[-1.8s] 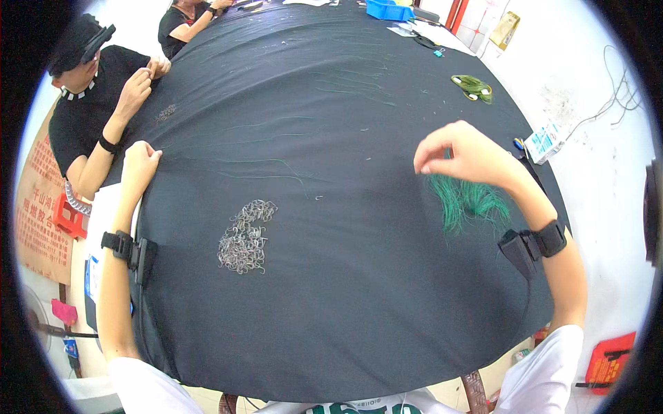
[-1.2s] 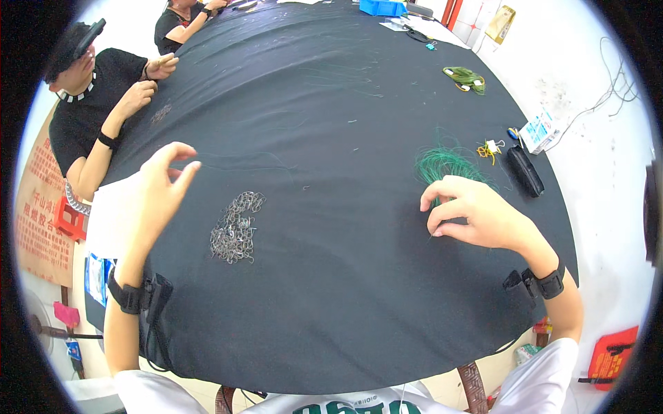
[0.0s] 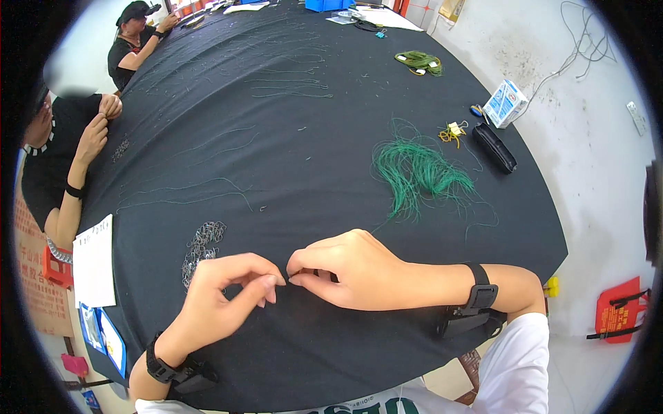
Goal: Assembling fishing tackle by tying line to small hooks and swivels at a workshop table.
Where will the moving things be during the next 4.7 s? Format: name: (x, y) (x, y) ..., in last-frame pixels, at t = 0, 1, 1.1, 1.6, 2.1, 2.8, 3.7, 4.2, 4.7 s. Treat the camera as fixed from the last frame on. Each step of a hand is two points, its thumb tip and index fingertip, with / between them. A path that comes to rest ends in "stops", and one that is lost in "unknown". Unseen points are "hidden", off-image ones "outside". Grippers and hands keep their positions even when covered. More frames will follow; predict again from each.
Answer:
green fishing line strand: (287, 277) (283, 229) (282, 226) (275, 296) (291, 297) stops
left hand: (270, 282)/(276, 282) (161, 259)/(181, 274) (156, 264)/(179, 278) (258, 271)/(257, 270) (215, 241)/(213, 236) (219, 246)/(214, 242) (230, 261)/(225, 255) (229, 256)/(225, 250) (243, 258)/(243, 251)
right hand: (302, 279)/(302, 276) (455, 171)/(432, 156) (444, 166)/(428, 150) (279, 270)/(276, 261) (288, 249)/(291, 256) stops

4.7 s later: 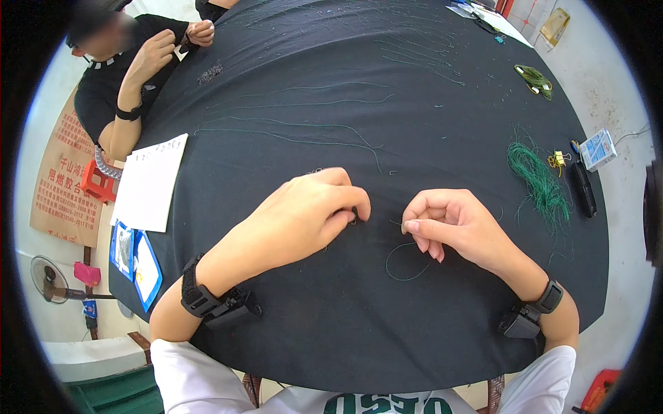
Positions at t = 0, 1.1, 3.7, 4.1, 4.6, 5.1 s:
green fishing line strand: (394, 275) hidden (395, 274) (394, 275) (403, 270) (425, 231)
small metal fishing hook: hidden hidden (358, 219) (361, 225) (395, 230) (407, 240)
small metal fishing hook: (354, 217) (362, 238) stops
left hand: (351, 217)/(352, 210) (324, 216)/(321, 211) (350, 219)/(350, 212) (353, 225)/(354, 217) (382, 236)/(381, 225) (392, 246)/(396, 233)

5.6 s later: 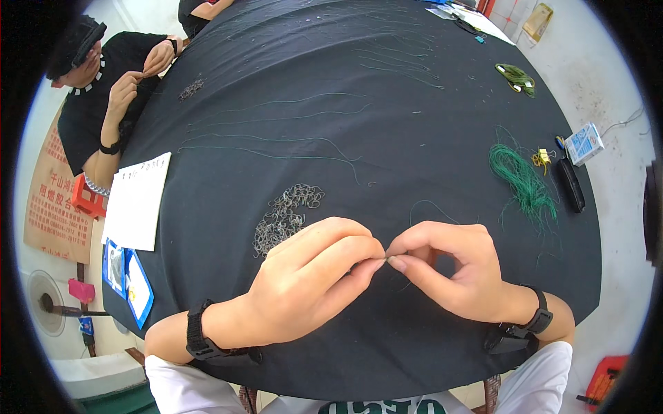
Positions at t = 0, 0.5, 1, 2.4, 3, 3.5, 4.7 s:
green fishing line strand: (404, 246) (405, 254) (405, 254) (404, 255) (414, 211) (405, 209) (413, 277)
small metal fishing hook: (385, 258) (386, 262) (387, 266) (384, 265) (349, 209) (317, 179) (392, 257)
right hand: (399, 260)/(395, 255) (397, 265)/(392, 268) (397, 262)/(393, 265) (396, 258)/(388, 267) (452, 168)/(439, 164) (479, 222)/(478, 208) (415, 260)/(410, 246)

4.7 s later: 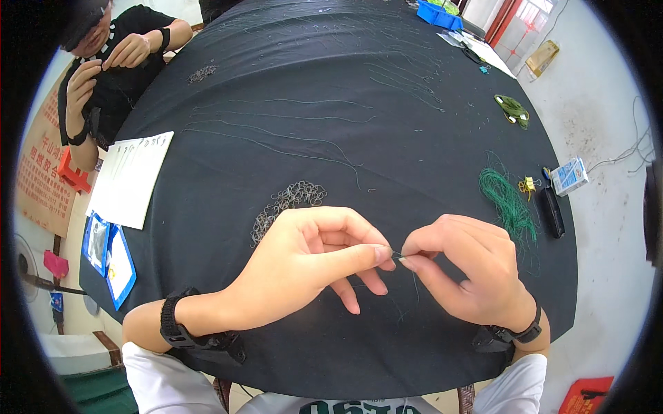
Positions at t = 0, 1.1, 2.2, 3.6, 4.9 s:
green fishing line strand: (412, 274) (401, 287) (402, 286) (400, 240) (409, 247)
small metal fishing hook: (395, 255) (389, 256) (390, 255) (386, 244) (385, 247)
left hand: (382, 248)/(386, 251) (382, 255)/(383, 254) (381, 253)/(385, 253) (366, 251)/(371, 242) (363, 255)/(368, 245)
right hand: (414, 260)/(412, 246) (410, 256)/(411, 249) (409, 254)/(411, 250) (424, 228)/(426, 226) (431, 256)/(434, 232)

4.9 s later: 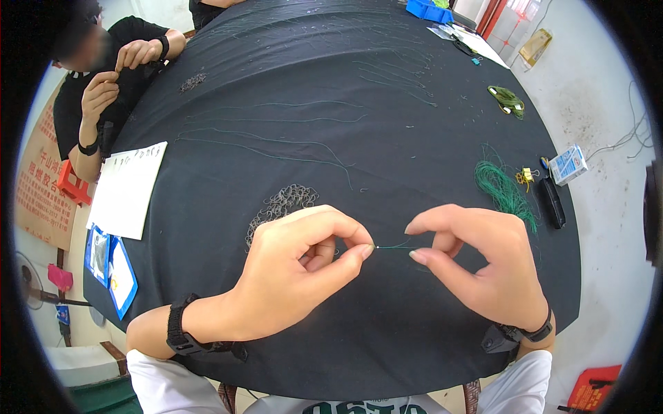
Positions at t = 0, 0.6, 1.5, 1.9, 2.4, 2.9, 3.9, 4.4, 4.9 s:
green fishing line strand: (399, 247) (400, 246) (384, 230) (388, 237) (393, 241) (395, 229) (391, 228) (396, 281) (386, 252)
small metal fishing hook: (375, 247) (378, 250) (366, 230) (369, 234) (372, 238) (376, 250) (385, 274) (384, 278) (378, 272)
left hand: (354, 256)/(357, 246) (356, 259)/(360, 251) (353, 234)/(359, 225) (344, 244)/(351, 232) (353, 244)/(358, 236) (356, 254)/(366, 242) (366, 277)/(374, 268) (366, 284)/(371, 272) (357, 271)/(365, 260)
right hand: (423, 255)/(423, 231) (423, 232)/(426, 228) (391, 260)/(389, 253) (383, 266)/(382, 256) (382, 278)/(384, 264) (409, 278)/(404, 262) (410, 252)/(415, 240) (387, 262)/(385, 250) (380, 290)/(373, 271)

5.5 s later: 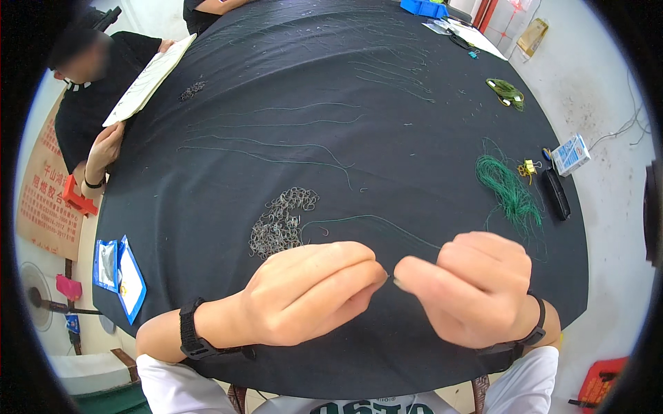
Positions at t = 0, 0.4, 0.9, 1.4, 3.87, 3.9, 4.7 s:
green fishing line strand: (399, 230) (395, 294) (386, 275) (384, 261) (385, 229) (384, 229) (383, 257)
small metal fishing hook: (387, 275) (389, 294) (383, 275) hidden hidden hidden (378, 257)
left hand: (366, 275)/(374, 266) (369, 290)/(377, 286) (363, 276)/(372, 266) (358, 271)/(364, 257) (365, 280)/(375, 274) (366, 280)/(375, 275) (356, 258)/(362, 245)
right hand: (421, 294)/(405, 264) (397, 266)/(394, 252) (379, 283)/(371, 270) (387, 304)/(372, 277) (407, 260)/(405, 244) (403, 258)/(403, 243) (385, 264)/(378, 258)

